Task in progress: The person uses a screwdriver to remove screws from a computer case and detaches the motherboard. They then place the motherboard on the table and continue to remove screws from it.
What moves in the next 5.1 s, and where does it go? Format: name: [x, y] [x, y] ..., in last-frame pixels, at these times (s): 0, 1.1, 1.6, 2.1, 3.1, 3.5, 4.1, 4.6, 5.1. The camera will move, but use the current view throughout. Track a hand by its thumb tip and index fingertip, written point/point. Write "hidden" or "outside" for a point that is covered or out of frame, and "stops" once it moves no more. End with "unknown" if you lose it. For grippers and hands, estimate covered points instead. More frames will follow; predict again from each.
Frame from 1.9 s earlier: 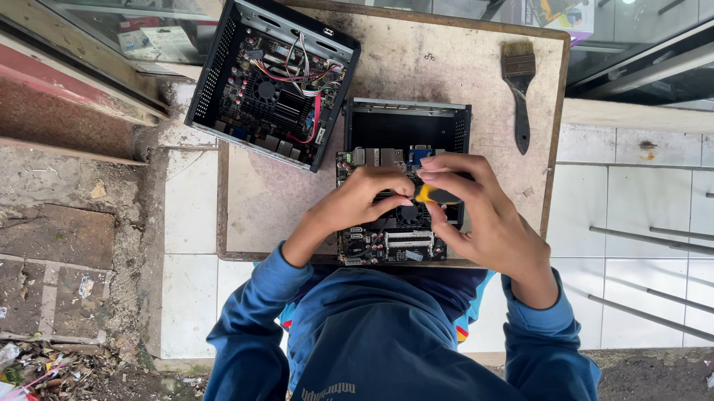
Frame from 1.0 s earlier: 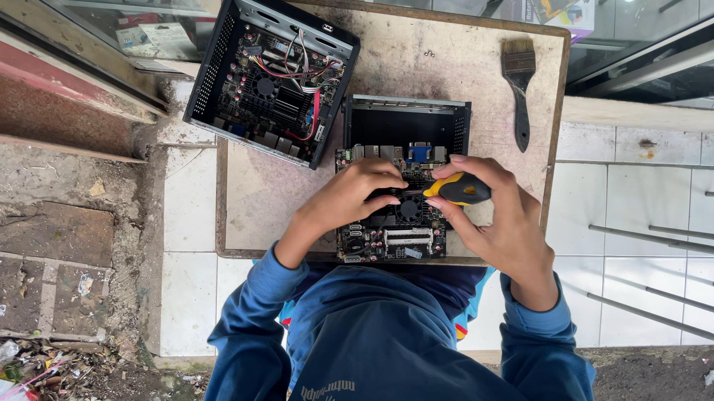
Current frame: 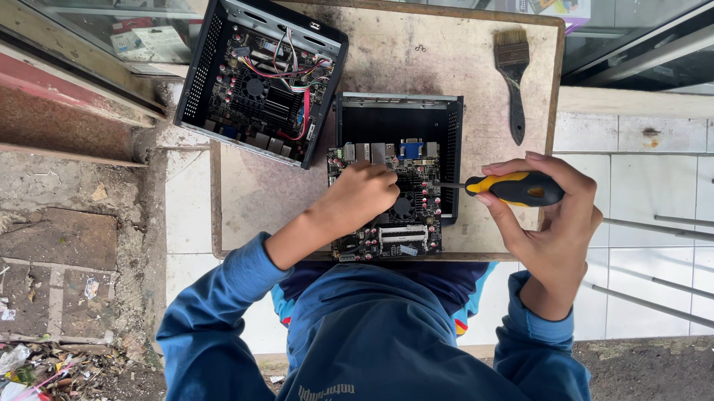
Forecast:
yellow and black screwdriver: [499, 187] [500, 195] [501, 192] [495, 195] [493, 200] [523, 233] [519, 313] [516, 222] [490, 198]
small dark screw: hidden hidden hidden hidden hidden hidden hidden [383, 180] [366, 187]
left hand: [378, 188]/[380, 200] [394, 196]/[390, 209] [389, 189]/[395, 194] [392, 186]/[397, 189] [390, 195]/[394, 194] [390, 194]/[394, 194] [381, 189]/[389, 198] [379, 186]/[378, 178] [367, 191]/[357, 165]
right hand: [481, 193]/[534, 161] [479, 199]/[532, 171] [483, 198]/[529, 167] [477, 201]/[521, 169] [474, 207]/[515, 174] [508, 233]/[569, 211] [510, 306]/[548, 290] [509, 220]/[563, 198] [485, 194]/[536, 175]

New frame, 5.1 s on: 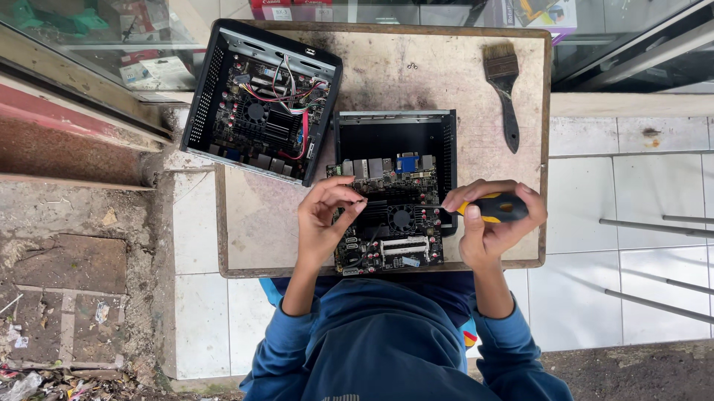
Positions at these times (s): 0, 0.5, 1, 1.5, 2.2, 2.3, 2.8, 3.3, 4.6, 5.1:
yellow and black screwdriver: [482, 207] [484, 215] [486, 225] [487, 227] [474, 216] [475, 217] [456, 221] [459, 222] [451, 234] [454, 249]
small dark screw: [364, 200] [351, 199] [279, 205] [281, 204] [284, 204] [284, 204] [284, 204] [282, 205] hidden hidden
left hand: [365, 205]/[353, 180] [344, 204]/[341, 193] [279, 206]/[281, 203] [282, 202]/[283, 197] [286, 203]/[282, 197] [286, 204]/[281, 196] [290, 209]/[273, 198] [282, 206]/[283, 206] [298, 206]/[302, 199] [388, 54]/[401, 56]
right hand: [477, 204]/[523, 183] [480, 212]/[531, 197] [491, 220]/[536, 218] [491, 221]/[541, 218] [477, 212]/[504, 205] [476, 212]/[504, 205] [478, 241]/[483, 215] [488, 246]/[484, 216] [466, 263]/[461, 228] [460, 274]/[455, 240]

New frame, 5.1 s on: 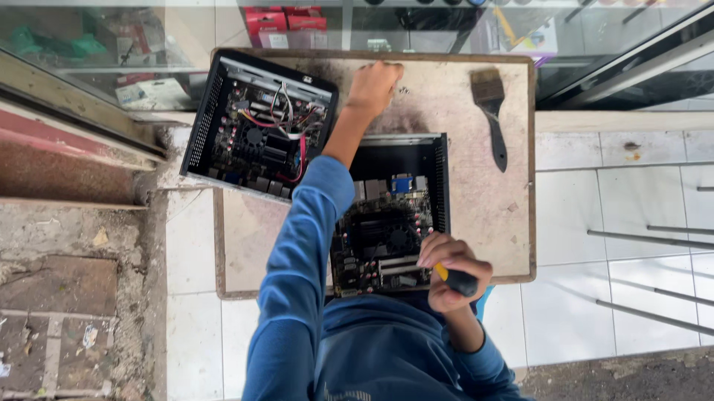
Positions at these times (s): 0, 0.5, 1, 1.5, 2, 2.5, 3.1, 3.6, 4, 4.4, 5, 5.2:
yellow and black screwdriver: [448, 275] [446, 280] [448, 277] [464, 268] [460, 277] [458, 278] [453, 278] [449, 292] [458, 281] [420, 235] [417, 226] [408, 222]
loose motherboard with fan: [385, 236] [385, 236] [385, 236] [385, 236] [385, 236] [385, 236] [378, 238] [377, 240] [365, 239] [354, 232] stops
black computer case with board and red cable: [260, 126] [260, 126] [260, 126] [260, 126] [256, 124] [246, 94] [244, 104] stops
left hand: [381, 83]/[393, 85] [384, 90]/[396, 84] [389, 107]/[390, 96] [328, 174]/[312, 145] [295, 195]/[269, 189] [292, 169]/[258, 147] [316, 232]/[323, 238] [339, 224]/[325, 228] [324, 224]/[314, 234] [316, 232]/[288, 216] [371, 249]/[356, 216] [371, 248]/[356, 216]
right hand: [455, 300]/[449, 266] [449, 304]/[445, 270] [454, 308]/[446, 268] [480, 307]/[462, 261] [477, 313]/[460, 271] [475, 307]/[458, 267] [469, 312]/[448, 270] [460, 329]/[446, 283] [491, 314]/[457, 275] [443, 251]/[429, 224] [464, 245]/[414, 220] [451, 226]/[400, 226]

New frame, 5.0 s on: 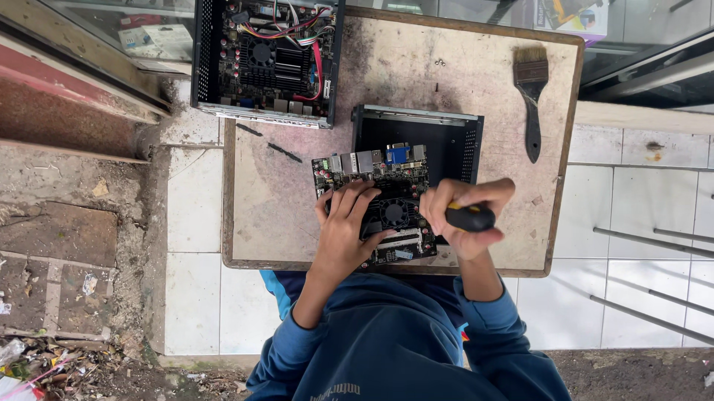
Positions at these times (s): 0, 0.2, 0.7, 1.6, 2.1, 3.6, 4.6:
yellow and black screwdriver: [460, 214] [448, 208] [447, 217] [437, 217] [440, 205] [440, 201] [459, 212]
left hand: [391, 229]/[379, 193] [391, 228]/[379, 193] [411, 228]/[403, 182] [437, 225]/[450, 166] [439, 206]/[438, 179] [449, 214]/[421, 186] [409, 206]/[403, 205]
right hand: [513, 241]/[455, 207] [499, 218]/[437, 211] [467, 267]/[455, 207] [437, 227]/[412, 204] [420, 213]/[431, 189] [431, 226]/[421, 190] [453, 227]/[447, 197]

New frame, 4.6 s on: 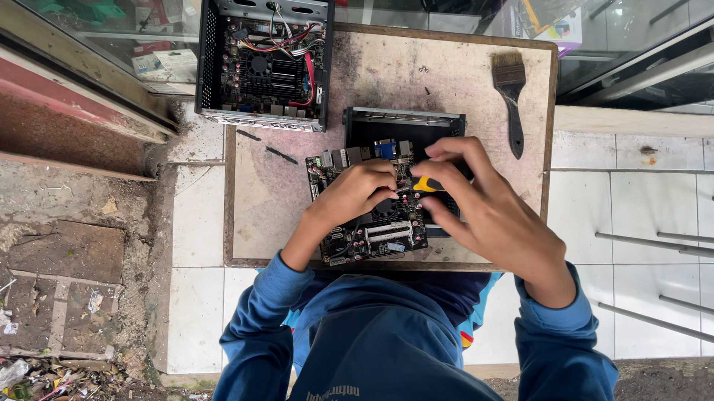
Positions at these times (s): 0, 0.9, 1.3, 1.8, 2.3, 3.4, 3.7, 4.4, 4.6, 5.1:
yellow and black screwdriver: [432, 184] [495, 158] [444, 169] [428, 170] [441, 43] [486, 78] [464, 125] [463, 130] [464, 131] [463, 138]
small dark screw: hidden [399, 189] [394, 168] [398, 172] hidden [431, 77] stops
left hand: [397, 197]/[391, 195] [397, 190]/[393, 189] [388, 166]/[384, 154] [394, 168]/[388, 153] [315, 218]/[316, 216] [305, 222]/[310, 218] [315, 219]/[321, 216] [327, 220]/[328, 215] [325, 218]/[327, 214] [329, 214]/[329, 209]
right hand: [428, 199]/[420, 170] [503, 174]/[520, 165] [449, 176]/[431, 174] [403, 170]/[423, 165] [438, 62]/[451, 50] [470, 84]/[482, 89] [470, 134]/[469, 119] [464, 139]/[472, 123] [466, 141]/[474, 126] [469, 161]/[465, 155]

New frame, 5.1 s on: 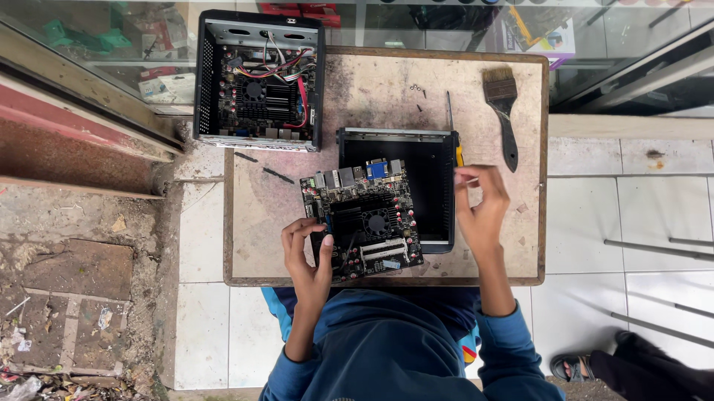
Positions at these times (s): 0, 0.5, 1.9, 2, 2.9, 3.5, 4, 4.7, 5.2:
yellow and black screwdriver: [457, 150] [457, 150] [457, 150] [454, 146] [296, 232] [258, 251] [261, 261] [227, 308] [219, 294]
loose motherboard with fan: [361, 221] [359, 221] [317, 236] [307, 241] [261, 247] [261, 247] [264, 244] [260, 260] [259, 263]
left hand: [322, 233]/[322, 229] [308, 234]/[298, 223] [264, 256]/[267, 270] [254, 264]/[259, 266] [220, 278]/[234, 292] [221, 279]/[231, 293] [226, 279]/[235, 293] [216, 299]/[231, 308] [215, 300]/[231, 309]
right hand: [461, 177]/[455, 171] [389, 229]/[385, 225] [471, 149]/[469, 146] [456, 152]/[463, 149] [305, 236]/[305, 201] [280, 247]/[257, 242] [280, 263]/[260, 268] [228, 313]/[228, 305] [238, 307]/[219, 289]

